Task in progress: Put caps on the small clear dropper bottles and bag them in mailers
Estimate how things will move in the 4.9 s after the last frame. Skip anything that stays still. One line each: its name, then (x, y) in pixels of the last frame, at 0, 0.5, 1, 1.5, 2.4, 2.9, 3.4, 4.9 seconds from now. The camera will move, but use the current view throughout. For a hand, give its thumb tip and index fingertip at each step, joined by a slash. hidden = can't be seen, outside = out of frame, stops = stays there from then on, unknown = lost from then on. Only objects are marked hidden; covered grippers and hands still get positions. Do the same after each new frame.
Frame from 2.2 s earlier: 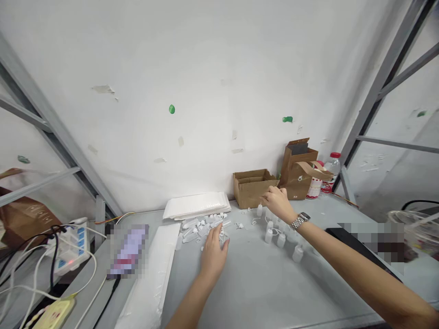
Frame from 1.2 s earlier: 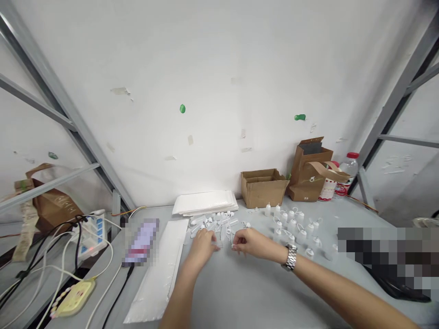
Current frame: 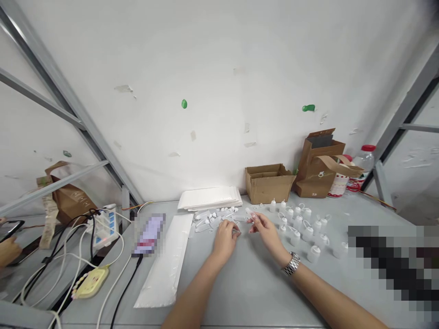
small clear dropper bottle: (251, 219) (240, 228) stops
left hand: (237, 232)/(240, 231) (230, 219)/(231, 218) (233, 220)/(234, 220) (234, 221)/(234, 222) (237, 223)/(241, 223) (238, 223)/(245, 227) (235, 221)/(239, 216) (235, 223)/(242, 222)
right hand: (253, 215)/(249, 216) (239, 229)/(237, 225) (240, 229)/(238, 229) (240, 233)/(239, 229) (238, 232)/(239, 240) (239, 231)/(243, 242) (238, 231)/(239, 233) (239, 234)/(241, 238)

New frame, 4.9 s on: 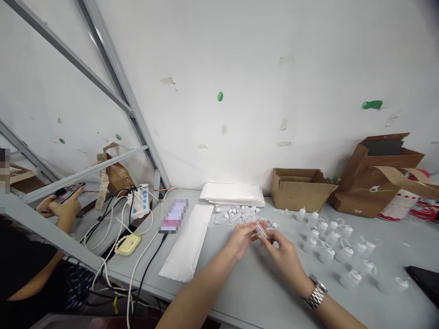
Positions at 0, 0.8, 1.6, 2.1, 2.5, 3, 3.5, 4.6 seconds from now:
small clear dropper bottle: (262, 232) (259, 230) (259, 228) (260, 232) (259, 229) (266, 224) (264, 225) (261, 224)
left hand: (258, 223)/(265, 224) (257, 220)/(263, 218) (255, 217)/(263, 221) (260, 224)/(266, 224) (255, 216)/(263, 219) (241, 209)/(241, 206) (257, 229)/(259, 225) (243, 226)/(244, 221)
right hand: (261, 235)/(262, 239) (260, 233)/(256, 239) (260, 231)/(259, 235) (263, 234)/(260, 239) (264, 231)/(259, 237) (271, 226)/(265, 231) (270, 227)/(266, 234) (268, 227)/(263, 234)

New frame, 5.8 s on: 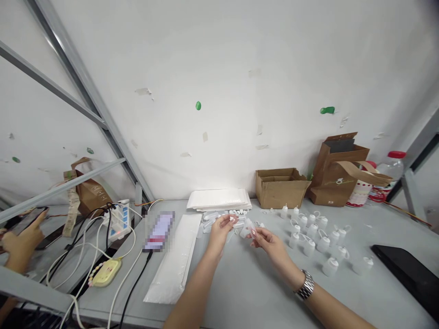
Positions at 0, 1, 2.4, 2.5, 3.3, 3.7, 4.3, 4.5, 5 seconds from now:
white tethered bottle cap: (234, 220) (244, 226) (241, 223) (242, 224) (249, 219) (245, 221) (246, 223) (244, 228) (246, 231)
left hand: (235, 219)/(235, 216) (243, 226)/(243, 223) (239, 224)/(238, 220) (240, 224)/(239, 220) (244, 228)/(246, 231) (245, 229)/(245, 230) (248, 228)/(249, 220) (245, 225)/(246, 224) (245, 227)/(248, 226)

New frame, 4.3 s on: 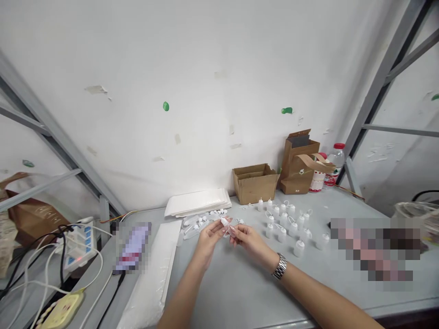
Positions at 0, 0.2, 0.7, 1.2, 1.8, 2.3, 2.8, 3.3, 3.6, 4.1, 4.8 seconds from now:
small clear dropper bottle: (228, 228) (226, 233) (228, 235) (230, 236) (223, 241) (226, 234) (225, 237) (225, 237) (225, 237) (229, 247) (229, 236)
white tethered bottle cap: (224, 222) (223, 227) (226, 230) (226, 227) (219, 236) (223, 228) (222, 231) (221, 232) (222, 233) (227, 238) (232, 227)
left hand: (226, 227)/(228, 219) (224, 224)/(226, 224) (224, 227)/(228, 225) (221, 222)/(228, 220) (216, 221)/(217, 218) (212, 221)/(211, 217) (215, 221)/(217, 221) (217, 221)/(219, 222) (219, 223)/(222, 225) (227, 227)/(230, 226) (213, 221)/(217, 220)
right hand: (232, 227)/(232, 237) (228, 232)/(228, 237) (227, 235)/(228, 237) (232, 231)/(231, 244) (225, 235)/(225, 250) (228, 231)/(227, 243) (227, 234)/(229, 245) (227, 234)/(229, 245) (227, 234)/(232, 245) (224, 239)/(225, 243) (233, 228)/(232, 226)

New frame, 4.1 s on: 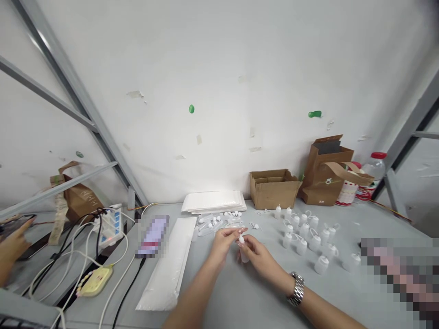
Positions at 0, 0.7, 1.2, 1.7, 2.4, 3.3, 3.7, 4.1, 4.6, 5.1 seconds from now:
small clear dropper bottle: (244, 250) (245, 238) (275, 212) (276, 223) hidden (277, 223) stops
white tethered bottle cap: (241, 240) (248, 230) (275, 207) (277, 216) hidden (278, 219) stops
small clear dropper bottle: hidden hidden hidden hidden hidden (242, 244) (245, 239) (245, 231) (238, 233) (240, 233)
left hand: (242, 229)/(244, 229) (229, 222)/(232, 221) (227, 221)/(230, 222) (226, 221)/(229, 222) (224, 220)/(226, 219) (229, 236)/(235, 233) (230, 235)/(231, 233) (227, 231)/(232, 225) (231, 221)/(232, 221) (237, 225)/(235, 220)
right hand: (239, 241)/(238, 245) (248, 231)/(247, 229) (272, 201)/(274, 203) (274, 212)/(277, 218) (253, 200)/(255, 202) (241, 247)/(240, 244) (245, 242)/(242, 237) (244, 237)/(241, 225) (238, 238)/(237, 229) (236, 239)/(239, 237)

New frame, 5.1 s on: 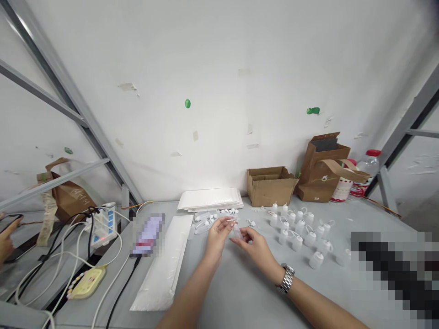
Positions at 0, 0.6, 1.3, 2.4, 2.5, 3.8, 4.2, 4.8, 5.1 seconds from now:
left hand: (234, 223)/(232, 218) (234, 223)/(237, 221) stops
right hand: (233, 237)/(236, 235) (237, 233)/(233, 243) (238, 230)/(238, 244) (242, 229)/(242, 243) (242, 229)/(239, 241) (236, 236)/(235, 231) (241, 233)/(238, 229) (236, 234)/(237, 236) (233, 235)/(235, 240)

